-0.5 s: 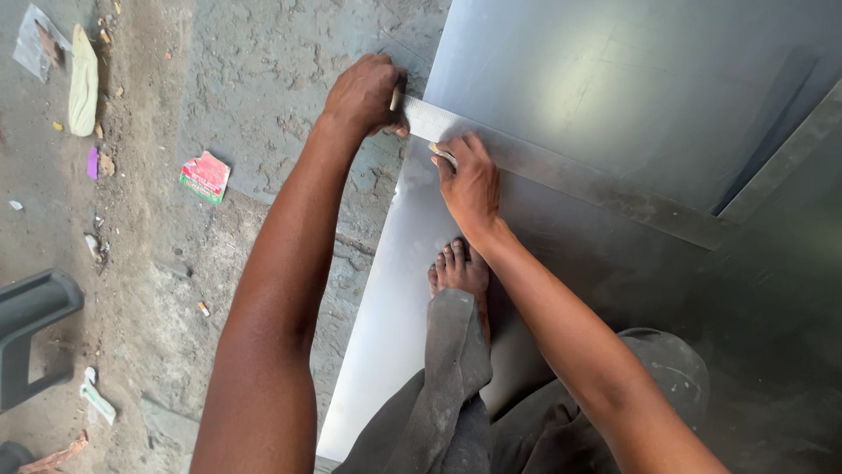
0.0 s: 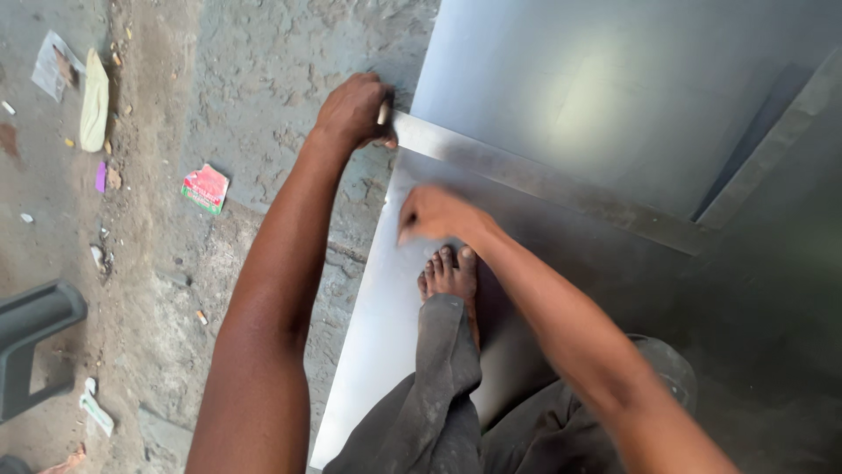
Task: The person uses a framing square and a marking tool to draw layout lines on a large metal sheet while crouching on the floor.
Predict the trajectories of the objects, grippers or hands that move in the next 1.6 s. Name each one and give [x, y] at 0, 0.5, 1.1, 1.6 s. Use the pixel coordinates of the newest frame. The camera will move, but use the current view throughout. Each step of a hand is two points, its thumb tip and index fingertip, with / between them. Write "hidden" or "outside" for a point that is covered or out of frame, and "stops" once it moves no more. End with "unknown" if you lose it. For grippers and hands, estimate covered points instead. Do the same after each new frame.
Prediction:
steel L-shaped framing square: [585, 200] [716, 223] [667, 246] [648, 206]
small pale marking tool: [407, 226] [806, 237] hidden hidden
left hand: [391, 145]/[391, 105] [531, 188]/[511, 146] [500, 164]/[495, 143] [484, 196]/[495, 171]
right hand: [394, 232]/[391, 225] [796, 219]/[798, 222] [752, 253]/[760, 250] [766, 229]/[768, 225]

